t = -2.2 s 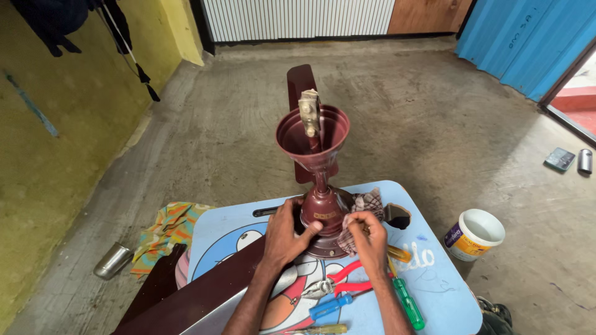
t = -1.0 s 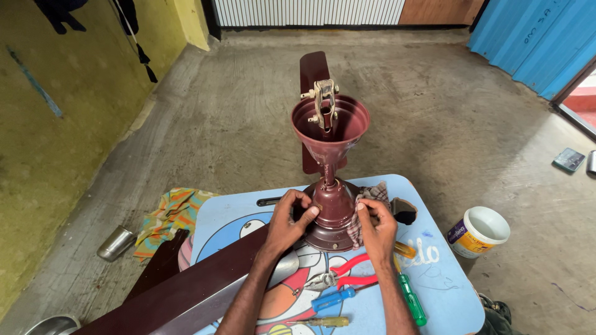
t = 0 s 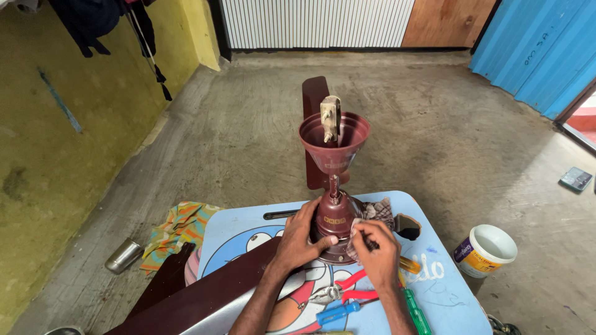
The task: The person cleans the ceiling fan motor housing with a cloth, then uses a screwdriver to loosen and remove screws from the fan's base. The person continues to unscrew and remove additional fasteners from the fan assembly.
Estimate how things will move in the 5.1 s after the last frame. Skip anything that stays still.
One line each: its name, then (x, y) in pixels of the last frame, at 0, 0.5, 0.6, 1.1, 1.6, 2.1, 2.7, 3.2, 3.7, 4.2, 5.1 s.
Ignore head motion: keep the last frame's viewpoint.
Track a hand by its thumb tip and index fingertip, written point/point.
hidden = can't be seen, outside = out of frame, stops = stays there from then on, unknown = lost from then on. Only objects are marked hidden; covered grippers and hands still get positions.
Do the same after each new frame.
checkered cloth: (370, 219) (367, 233) (370, 224) (371, 227) (370, 231) (377, 240) (377, 240) (368, 239) (372, 240) (364, 229) (374, 220)
right hand: (357, 234)/(357, 226) (365, 215)/(364, 209) (361, 224)/(359, 220) (364, 222)/(364, 213) (362, 224)/(362, 217) (364, 205)/(362, 202) (364, 208)/(362, 201) (361, 217)/(360, 211) (363, 205)/(362, 199) (361, 214)/(362, 208) (357, 229)/(360, 222)

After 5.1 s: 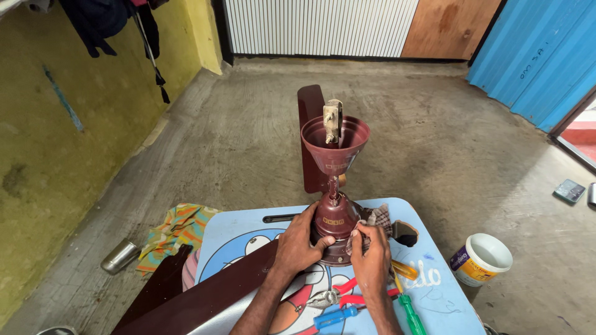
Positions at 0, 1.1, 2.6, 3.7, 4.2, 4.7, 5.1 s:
checkered cloth: (372, 223) (373, 223) (366, 229) (364, 238) (371, 220) (372, 220) (363, 241)
left hand: (336, 241)/(313, 202) (341, 234)/(310, 209) (338, 235)/(328, 194) (340, 234)/(324, 193) (346, 232)/(320, 200) (343, 234)/(319, 194) (338, 235)/(323, 200)
right hand: (356, 232)/(359, 225) (354, 232)/(357, 225) (354, 222)/(356, 213) (357, 210)/(359, 202) (353, 228)/(354, 220) (355, 223)/(357, 216) (354, 212)/(359, 201)

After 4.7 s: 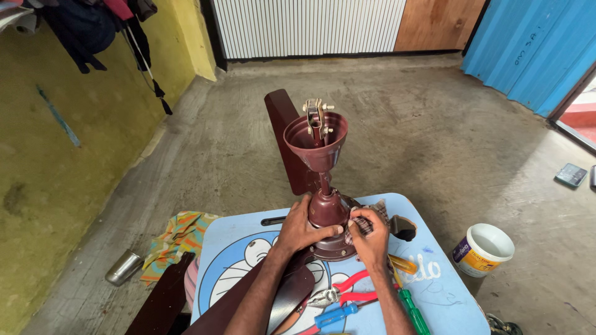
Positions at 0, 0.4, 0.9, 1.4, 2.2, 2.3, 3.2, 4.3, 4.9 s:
checkered cloth: (369, 219) (362, 240) (359, 239) (360, 225) (359, 236) (360, 231) (379, 218) (372, 229) (356, 244)
left hand: (339, 234)/(314, 196) (335, 235)/(318, 202) (335, 237)/(319, 200) (338, 232)/(314, 195) (344, 237)/(314, 202) (345, 239)/(312, 199) (320, 217)/(313, 198) (312, 213)/(310, 205) (311, 215)/(309, 205)
right hand: (352, 223)/(354, 215) (351, 212)/(355, 200) (352, 206)/(354, 196) (353, 217)/(352, 208) (357, 214)/(360, 206) (354, 214)/(353, 207) (349, 211)/(349, 196) (353, 255)/(359, 234) (345, 264)/(340, 246)

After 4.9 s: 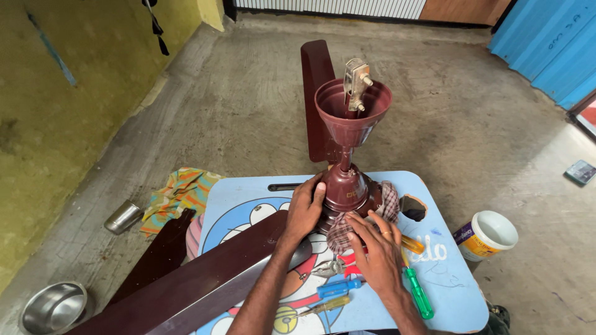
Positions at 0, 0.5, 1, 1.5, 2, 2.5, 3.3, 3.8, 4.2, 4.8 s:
checkered cloth: (365, 218) (361, 223) (375, 214) (369, 220) (400, 182) (374, 204) (370, 196) (378, 207) (363, 215) (380, 209)
green-handled screwdriver: (414, 283) (414, 283) (414, 283) (414, 283) (414, 283) (414, 283) (414, 283) (414, 283) (445, 273) hidden
left hand: (322, 184)/(319, 173) (325, 185)/(323, 172) (348, 214)/(323, 171) (338, 219)/(313, 176) (335, 215)/(313, 179) (322, 205)/(299, 188) (323, 209)/(302, 189) (324, 206)/(301, 193) (318, 201)/(302, 191) (303, 209)/(300, 177)
right hand: (351, 236)/(349, 218) (373, 213)/(375, 196) (363, 178)/(353, 172) (372, 195)/(370, 181) (423, 158)/(425, 149) (368, 177)/(369, 174) (361, 169)/(349, 173) (364, 236)/(360, 220) (353, 239)/(352, 226) (363, 152)/(339, 154)

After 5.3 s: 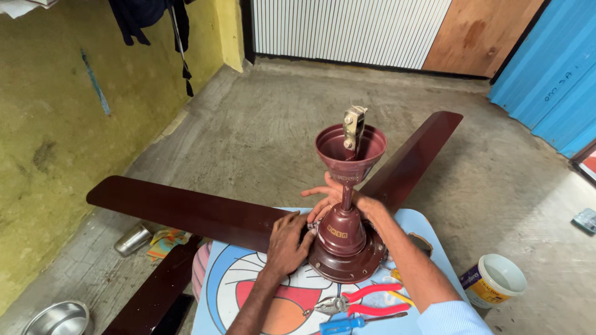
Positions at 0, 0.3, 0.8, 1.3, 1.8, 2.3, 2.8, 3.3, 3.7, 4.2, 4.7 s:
checkered cloth: (314, 226) (385, 243) (381, 235) (381, 235) (323, 255) (319, 253) (275, 269) (166, 258) (271, 248) (276, 250) (277, 249)
left hand: (313, 231)/(307, 213) (312, 228)/(310, 215) (310, 230)/(303, 228) (318, 237)/(317, 226) (323, 259)/(322, 252) (307, 269)/(306, 261) (226, 296)/(229, 288) (171, 227)/(177, 211) (306, 228)/(312, 212) (302, 235)/(307, 224) (303, 231)/(305, 218)
right hand: (326, 173)/(303, 194) (359, 199)/(340, 191) (339, 196)/(333, 199) (339, 196)/(346, 205) (334, 196)/(349, 207) (337, 195)/(348, 205) stops

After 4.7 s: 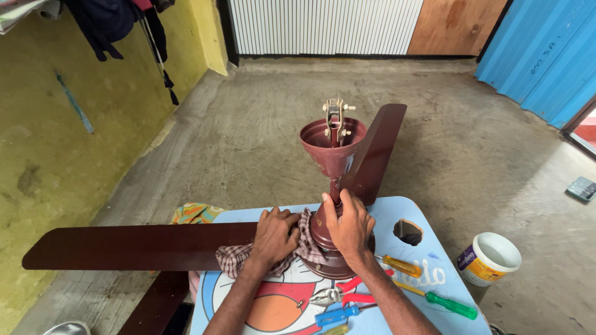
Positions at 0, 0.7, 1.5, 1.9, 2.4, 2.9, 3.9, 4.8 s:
checkered cloth: (270, 251) (272, 254) (270, 247) (259, 247) (280, 261) (281, 267) (274, 266) (269, 253)
left hand: (295, 231)/(296, 218) (294, 236)/(295, 230) (269, 223)/(266, 218) (264, 218)/(261, 219) (305, 232)/(303, 229) (307, 235)/(304, 244) (304, 242)/(296, 231) (267, 249)/(270, 244)

